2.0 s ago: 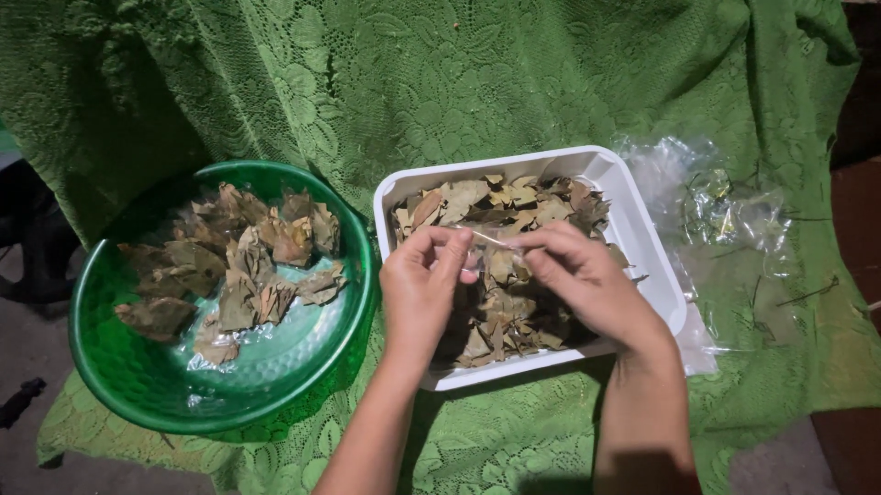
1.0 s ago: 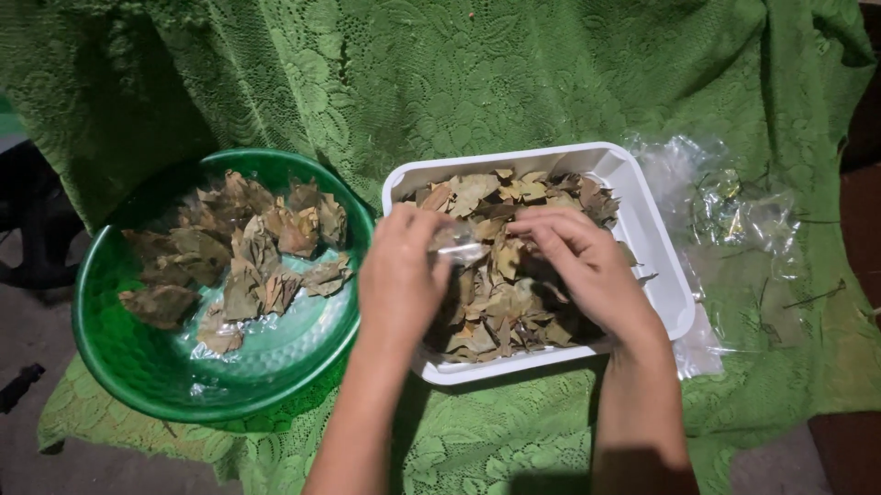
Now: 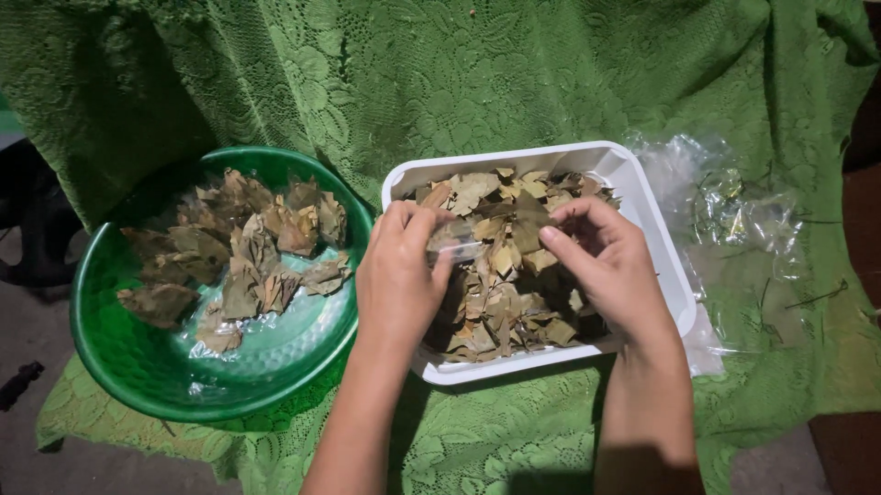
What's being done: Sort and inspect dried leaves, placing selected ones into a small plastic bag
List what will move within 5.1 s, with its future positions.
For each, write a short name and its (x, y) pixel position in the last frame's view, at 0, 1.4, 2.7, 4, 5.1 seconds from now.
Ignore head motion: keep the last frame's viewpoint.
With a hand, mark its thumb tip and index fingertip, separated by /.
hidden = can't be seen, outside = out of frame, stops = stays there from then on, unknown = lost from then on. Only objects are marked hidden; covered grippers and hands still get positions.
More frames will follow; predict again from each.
small clear plastic bag: (456, 243) (470, 258) (481, 245) (473, 248) (457, 222)
dark olive dried leaf: (530, 223) (496, 252) (493, 241) (471, 248) (434, 217)
left hand: (448, 257)/(448, 226) (466, 257)/(457, 233) (474, 244)/(437, 183) (470, 255)/(470, 225) (435, 229)/(430, 196)
right hand: (543, 237)/(549, 225) (505, 255)/(517, 250) (507, 244)/(515, 229) (503, 258)/(511, 239) (545, 235)/(553, 202)

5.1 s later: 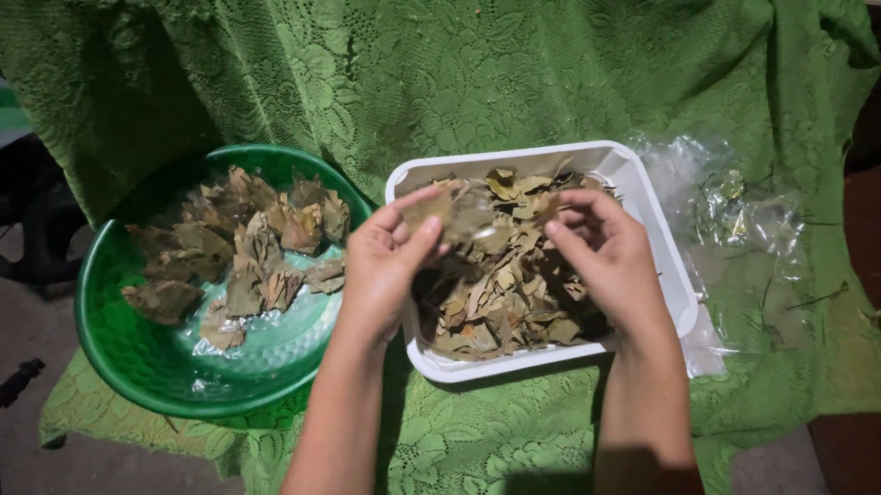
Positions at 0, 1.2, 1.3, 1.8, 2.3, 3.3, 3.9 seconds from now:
small clear plastic bag: (461, 220) (480, 230) (478, 230) (477, 229) (477, 231) (477, 230) (487, 238)
dark olive dried leaf: (438, 214) (464, 224) (463, 225) (462, 224) (462, 225) (462, 225) (471, 232)
small tan dried leaf: (546, 210) (537, 215) (543, 214) (562, 221) (561, 212) (553, 215) (520, 232)
left hand: (439, 226)/(434, 193) (470, 237)/(466, 208) (470, 233)/(466, 202) (468, 231)/(464, 201) (469, 235)/(464, 204) (467, 237)/(462, 204) (480, 241)/(480, 203)
right hand: (549, 233)/(557, 201) (542, 230)/(541, 207) (553, 221)/(555, 208) (568, 215)/(578, 199) (545, 218)/(558, 220) (547, 220)/(569, 205) (530, 238)/(534, 219)

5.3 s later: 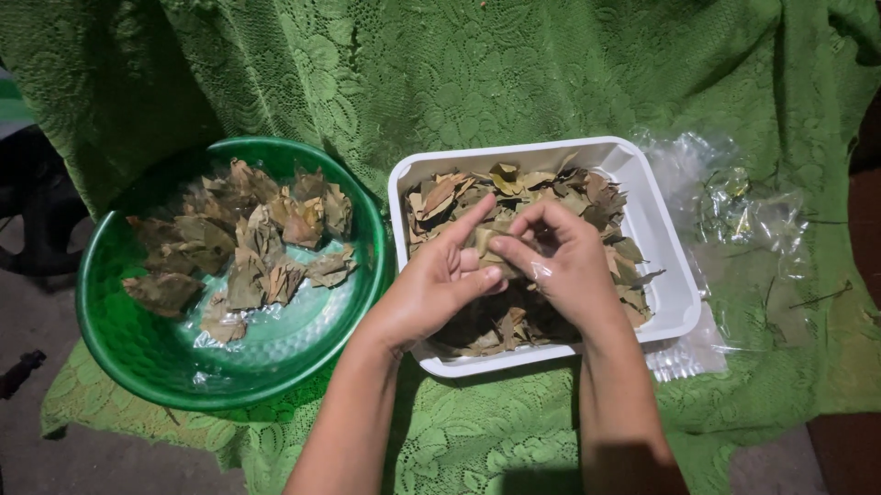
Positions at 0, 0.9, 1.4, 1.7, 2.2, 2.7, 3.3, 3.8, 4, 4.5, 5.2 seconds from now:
small clear plastic bag: (498, 252) (506, 246) (498, 251) (461, 212) (453, 209) (458, 210) (456, 210) (446, 205) (440, 202) (421, 195) (473, 222)
broad olive dried leaf: hidden hidden hidden hidden hidden hidden hidden hidden (495, 244) (512, 231) (536, 214)
left hand: (498, 279)/(490, 201) (496, 229)/(509, 233) (492, 231)/(501, 241) (427, 201)/(445, 209) (426, 196)/(439, 206) (433, 192)/(441, 212) (431, 193)/(438, 211) (421, 190)/(433, 201) (411, 190)/(425, 200) (397, 197)/(403, 189) (455, 201)/(462, 182)
right hand: (488, 248)/(506, 237) (521, 241)/(528, 225) (511, 249)/(522, 235) (512, 277)/(510, 267) (525, 272)/(520, 261) (485, 277)/(485, 258) (504, 265)/(504, 251) (460, 272)/(459, 262) (516, 255)/(521, 230) (430, 305)/(428, 260) (553, 209)/(572, 197)

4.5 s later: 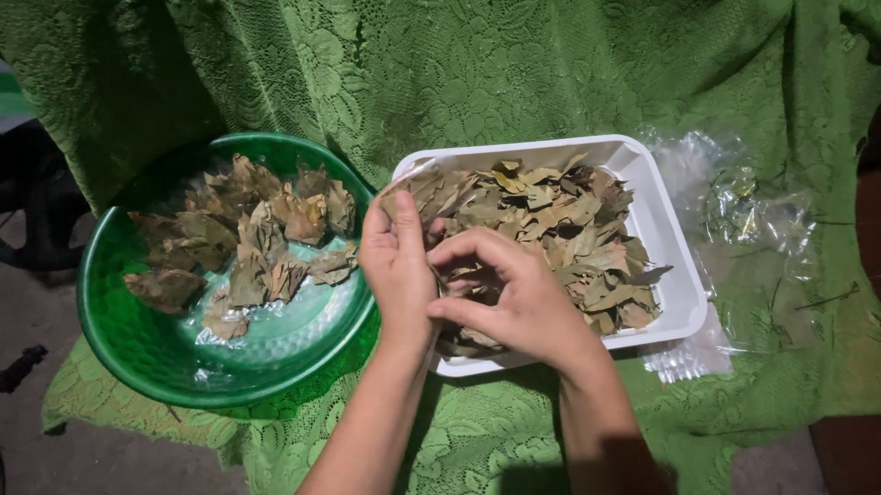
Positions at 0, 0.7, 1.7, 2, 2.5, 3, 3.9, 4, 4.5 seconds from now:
small clear plastic bag: (424, 193) (477, 221) (490, 230) (498, 226) (502, 233) (512, 244) (503, 244) (503, 246) (510, 248)
broad olive dried leaf: (516, 230) (541, 213) (525, 235) (523, 228) (508, 234) (507, 241) (501, 243) (503, 246) hidden
left hand: (400, 195)/(406, 186) (459, 200)/(466, 180) (451, 206)/(458, 181) (475, 213)/(484, 185) (485, 217)/(495, 195) (504, 228)/(527, 214) (510, 241)/(519, 262) (506, 239)/(512, 261) (506, 264)/(508, 236)
right hand: (433, 304)/(431, 259) (558, 208)/(577, 196) (539, 225)/(555, 209) (538, 216)/(557, 203) (520, 241)/(546, 218) (507, 255)/(533, 200) (505, 270)/(521, 224) (513, 271)/(524, 221) (516, 260)/(529, 228)

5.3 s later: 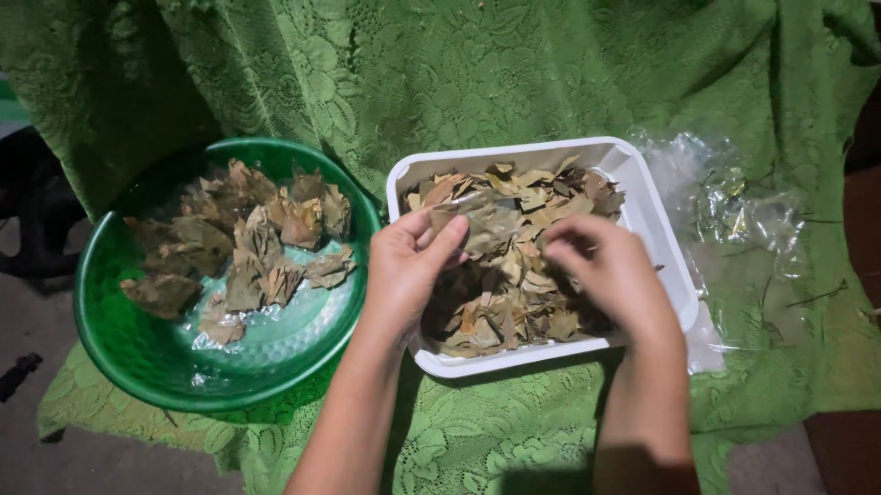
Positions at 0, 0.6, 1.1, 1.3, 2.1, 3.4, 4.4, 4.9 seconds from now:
small clear plastic bag: (475, 221) (494, 235) (500, 232) (495, 229) (504, 237) (511, 243) (513, 257) (510, 246)
yellowish dried leaf: hidden hidden (552, 213) (565, 202) (551, 223) (532, 229) (519, 252) hidden
left hand: (464, 222)/(462, 211) (485, 231)/(485, 223) (487, 234)/(488, 232) (484, 231)/(485, 229) (496, 238)/(495, 236) (502, 251)/(507, 223) (509, 262)/(517, 230) (498, 245)/(502, 223)
right hand: (547, 252)/(544, 236) (527, 264)/(536, 248) (561, 232)/(555, 197) (576, 217)/(584, 195) (560, 222)/(571, 191) (543, 229)/(557, 198) (534, 247)/(547, 238) (566, 226)/(543, 214)

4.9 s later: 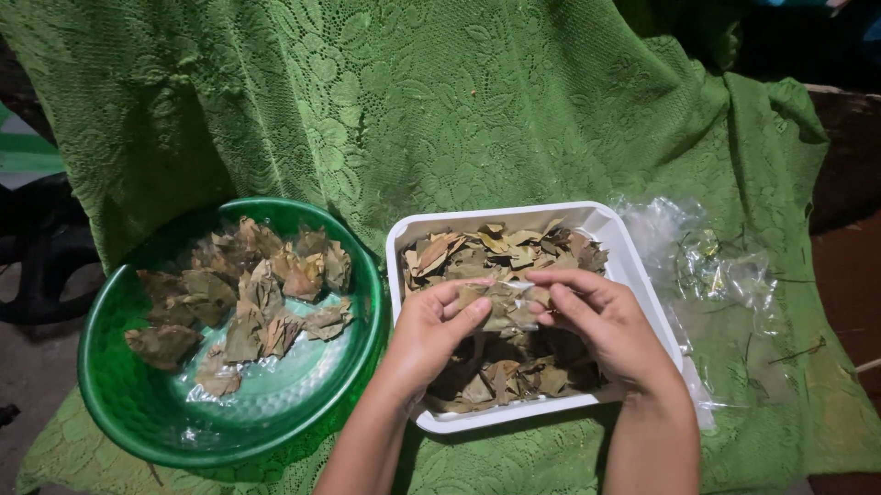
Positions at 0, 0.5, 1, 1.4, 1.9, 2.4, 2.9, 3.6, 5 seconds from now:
small clear plastic bag: (500, 304) (494, 299) (477, 289) (483, 291) (486, 293) (491, 301) (497, 308) (479, 285) (486, 295)
light brown dried leaf: hidden hidden hidden (543, 297) (534, 288) (513, 299) (507, 306) hidden hidden
left hand: (488, 302)/(492, 281) (482, 296)/(483, 273) (471, 286)/(472, 265) (474, 288)/(477, 267) (480, 290)/(482, 269) (486, 297)/(489, 273) (496, 307)/(497, 282) (468, 281)/(467, 261) (476, 291)/(477, 270)
right hand: (550, 286)/(530, 274) (544, 302)/(545, 271) (501, 324)/(511, 314) (557, 285)/(540, 274) (545, 295)/(553, 282) (529, 296)/(533, 288) (518, 293)/(537, 276) (538, 294)/(539, 281) (552, 281)/(542, 267)

